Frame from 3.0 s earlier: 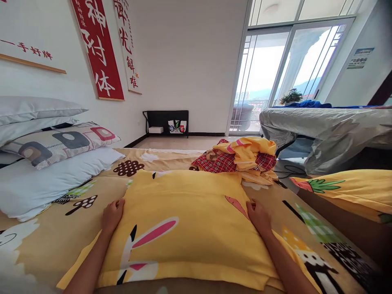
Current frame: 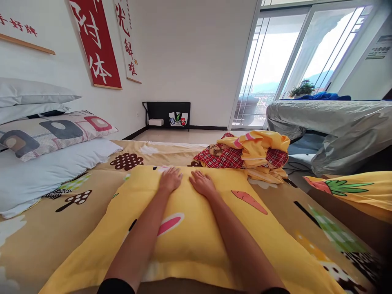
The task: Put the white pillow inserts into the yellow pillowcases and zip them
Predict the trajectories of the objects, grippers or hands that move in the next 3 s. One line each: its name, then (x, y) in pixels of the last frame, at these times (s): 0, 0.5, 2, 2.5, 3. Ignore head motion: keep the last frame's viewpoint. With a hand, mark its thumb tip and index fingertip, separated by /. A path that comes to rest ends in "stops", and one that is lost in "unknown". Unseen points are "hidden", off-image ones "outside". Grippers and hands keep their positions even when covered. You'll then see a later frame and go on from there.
yellow pillow with rabbit and carrot print: (187, 219) (187, 219) (192, 149) (190, 212) (190, 218)
left hand: (178, 173)/(177, 168) (153, 174)/(149, 173) (88, 117)/(92, 119) unknown
right hand: (192, 176)/(193, 170) (214, 177)/(214, 175) (314, 113)/(310, 113) (300, 234)/(301, 240) (198, 195)/(198, 180)

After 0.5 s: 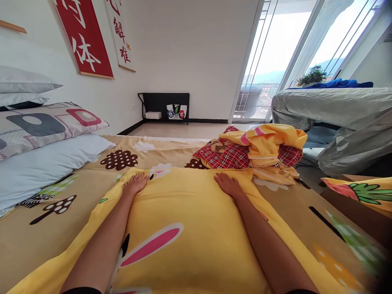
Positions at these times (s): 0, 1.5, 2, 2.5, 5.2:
yellow pillow with rabbit and carrot print: (184, 225) (190, 148) (189, 214) (190, 221) (190, 221)
left hand: (148, 175)/(143, 173) (42, 109)/(54, 111) unknown
right hand: (216, 177)/(216, 174) (376, 97)/(358, 98) (334, 262)/(335, 270) (199, 208)/(199, 186) (234, 181)/(232, 178)

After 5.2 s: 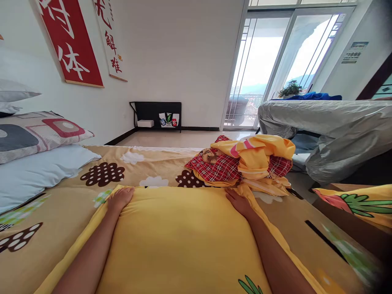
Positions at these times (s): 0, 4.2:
left hand: (132, 189)/(131, 189) (177, 228)/(177, 229)
right hand: (226, 194)/(224, 190) outside

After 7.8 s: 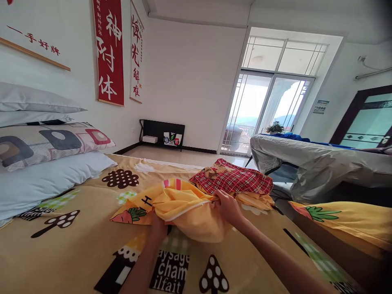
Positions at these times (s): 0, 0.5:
yellow zippered pillowcase with "Hi" print: (181, 208) (206, 210)
left hand: (165, 202)/(169, 201) (174, 209)/(171, 197)
right hand: (219, 201)/(214, 200) (259, 196)/(252, 194)

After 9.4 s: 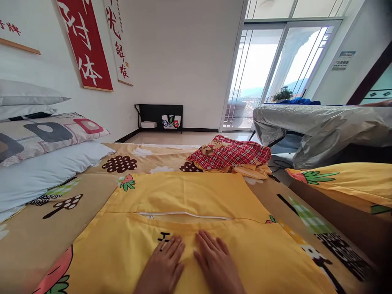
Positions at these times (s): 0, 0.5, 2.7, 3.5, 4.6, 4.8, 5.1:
left hand: (179, 262)/(188, 242) (145, 255)/(155, 237) (151, 231)/(158, 211) (149, 179)/(145, 176) (94, 223)/(99, 209) unknown
right hand: (196, 252)/(193, 234) (218, 256)/(214, 234) (230, 231)/(228, 217) (224, 181)/(224, 176) (264, 232)/(258, 220) (263, 236)/(257, 229) (192, 220)/(191, 220)

